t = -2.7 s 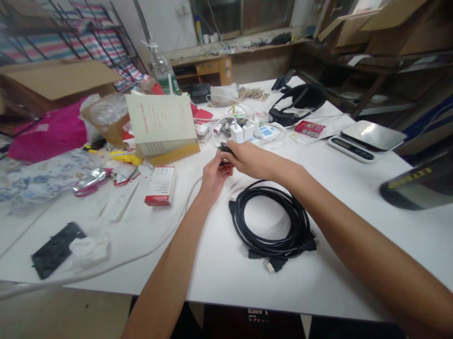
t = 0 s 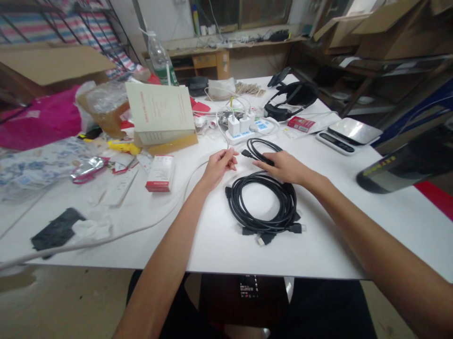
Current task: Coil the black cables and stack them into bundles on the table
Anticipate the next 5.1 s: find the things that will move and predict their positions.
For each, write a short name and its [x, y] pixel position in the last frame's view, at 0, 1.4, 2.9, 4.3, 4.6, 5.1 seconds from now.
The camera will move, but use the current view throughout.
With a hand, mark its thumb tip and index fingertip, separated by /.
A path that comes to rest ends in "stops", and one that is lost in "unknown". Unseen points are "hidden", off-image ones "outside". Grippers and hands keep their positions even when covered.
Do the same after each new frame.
black HDMI cable: [262, 151] [254, 171] [263, 182] stops
bundle of coiled black cables: [263, 204] [252, 181] [266, 190] stops
left hand: [236, 149]/[238, 156] [239, 161]/[234, 158] [245, 170]/[246, 157] [222, 137]/[219, 160] [224, 142]/[217, 159] [225, 142]/[218, 160]
right hand: [254, 164]/[267, 170] [243, 199]/[254, 190] [292, 144]/[293, 165] [289, 141]/[296, 162] [289, 142]/[295, 162] [283, 144]/[294, 163]

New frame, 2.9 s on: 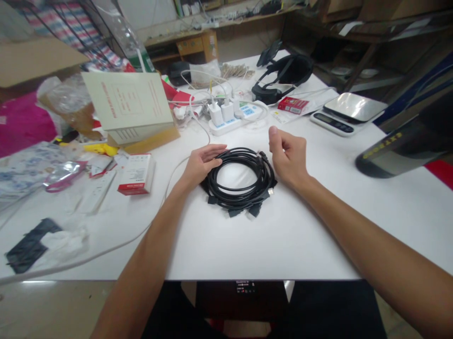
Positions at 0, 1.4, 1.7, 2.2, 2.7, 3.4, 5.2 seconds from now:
black HDMI cable: [239, 173] [239, 173] [239, 173] [239, 173] [239, 173] [239, 173] [302, 131]
bundle of coiled black cables: [239, 183] [239, 183] [239, 183] [239, 183] [239, 183] [239, 183] [303, 141]
left hand: [226, 164]/[227, 148] [192, 127]/[195, 155] [199, 133]/[193, 154] [200, 134]/[195, 155] [202, 135]/[195, 155] [206, 135]/[198, 154] unknown
right hand: [272, 129]/[278, 153] [274, 126]/[284, 150] [273, 127]/[282, 150] [266, 130]/[281, 151] [245, 152]/[274, 157] [248, 151]/[273, 163] [266, 141]/[280, 141]

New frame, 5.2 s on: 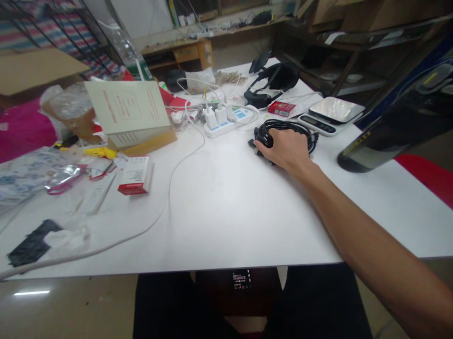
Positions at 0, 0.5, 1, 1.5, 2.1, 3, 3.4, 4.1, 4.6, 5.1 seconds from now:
black HDMI cable: [287, 132] [284, 130] [279, 123] [287, 101] [232, 157] [228, 158] [226, 161] [221, 165] [230, 153] [203, 164]
right hand: [255, 142]/[269, 141] [261, 131]/[273, 134] [266, 124]/[276, 129] [272, 125]/[274, 130] [220, 181]/[232, 172] [232, 162]/[243, 168] [224, 169]/[235, 174] [228, 162]/[235, 168] unknown

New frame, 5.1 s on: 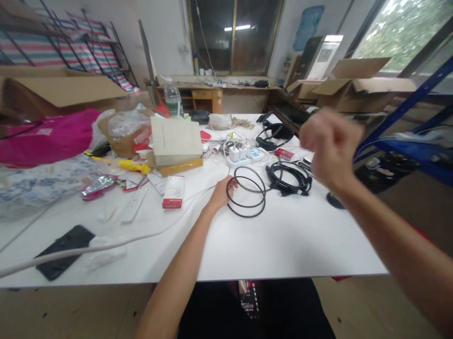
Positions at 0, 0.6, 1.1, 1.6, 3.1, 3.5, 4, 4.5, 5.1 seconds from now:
black HDMI cable: [247, 189] [243, 194] [245, 197] [243, 201] [252, 228] stops
black HDMI cable: hidden hidden hidden hidden [315, 168] [303, 123] [271, 137] [253, 145] [252, 158]
left hand: [230, 190]/[238, 185] [225, 177]/[231, 175] [236, 188]/[239, 180] [232, 190]/[239, 182] [247, 188]/[242, 196] [243, 183]/[242, 188] [236, 184]/[240, 178] [227, 186]/[228, 172] [216, 174]/[219, 164]
right hand: [284, 153]/[292, 170] [239, 216]/[250, 209] [241, 217]/[247, 206] [245, 216]/[246, 191] [343, 165]/[329, 168] [359, 105]/[339, 119] unknown

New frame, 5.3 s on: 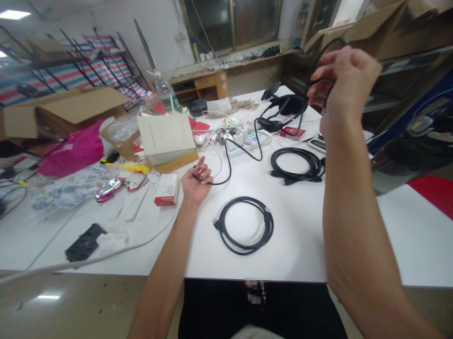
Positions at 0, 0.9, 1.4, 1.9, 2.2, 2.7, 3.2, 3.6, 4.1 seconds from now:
black HDMI cable: [262, 141] [226, 158] [229, 166] [236, 168] [240, 169] [248, 165] [263, 160] [242, 173] [241, 185]
left hand: [201, 168]/[203, 158] [196, 157]/[214, 158] [209, 161]/[216, 160] [230, 168]/[230, 161] [238, 171]/[234, 159] [223, 167]/[223, 154] [225, 167]/[213, 157] [221, 161]/[227, 165] [234, 184]/[231, 165]
right hand: [342, 51]/[322, 61] [221, 142]/[231, 155] [233, 191]/[232, 190] [228, 195]/[229, 184] [231, 189]/[232, 187] [246, 167]/[249, 173] [260, 160]/[260, 168] [232, 188]/[241, 191] [229, 205]/[238, 202]

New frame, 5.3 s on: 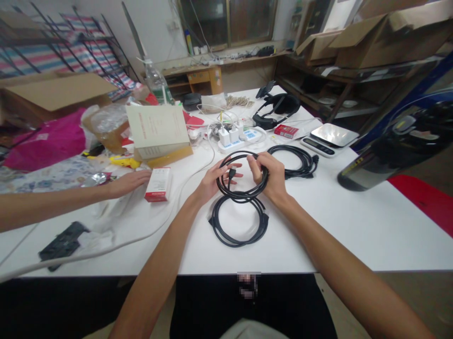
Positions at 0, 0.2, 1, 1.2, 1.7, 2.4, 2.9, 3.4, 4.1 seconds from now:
black HDMI cable: [239, 221] [239, 221] [235, 201] [235, 200] [237, 201] [237, 201] [237, 201] [237, 201] [235, 196]
black HDMI cable: [243, 175] [247, 168] [245, 172] [241, 173] [260, 159] [230, 176] [232, 187] stops
left hand: [228, 167]/[235, 158] [223, 163]/[239, 164] [230, 179]/[234, 173] [229, 179]/[234, 173] [248, 201]/[246, 192] [213, 156]/[220, 158] [230, 175]/[231, 167] [229, 179]/[232, 174] [221, 178]/[229, 169]
right hand: [249, 159]/[258, 174] [263, 149]/[260, 169] [255, 153]/[255, 174] [251, 156]/[254, 177] [273, 145]/[266, 159] [238, 169]/[249, 180] [240, 176]/[237, 167] [257, 176]/[247, 166] [260, 168]/[271, 161]

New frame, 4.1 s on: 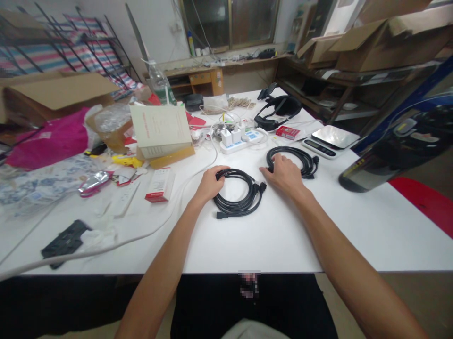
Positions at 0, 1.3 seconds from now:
black HDMI cable: [238, 196] [249, 220]
black HDMI cable: [236, 189] [250, 212]
bundle of coiled black cables: [292, 162] [261, 160]
left hand: [224, 178]/[231, 169] [244, 175]/[247, 180]
right hand: [262, 168]/[273, 161] [248, 171]/[253, 174]

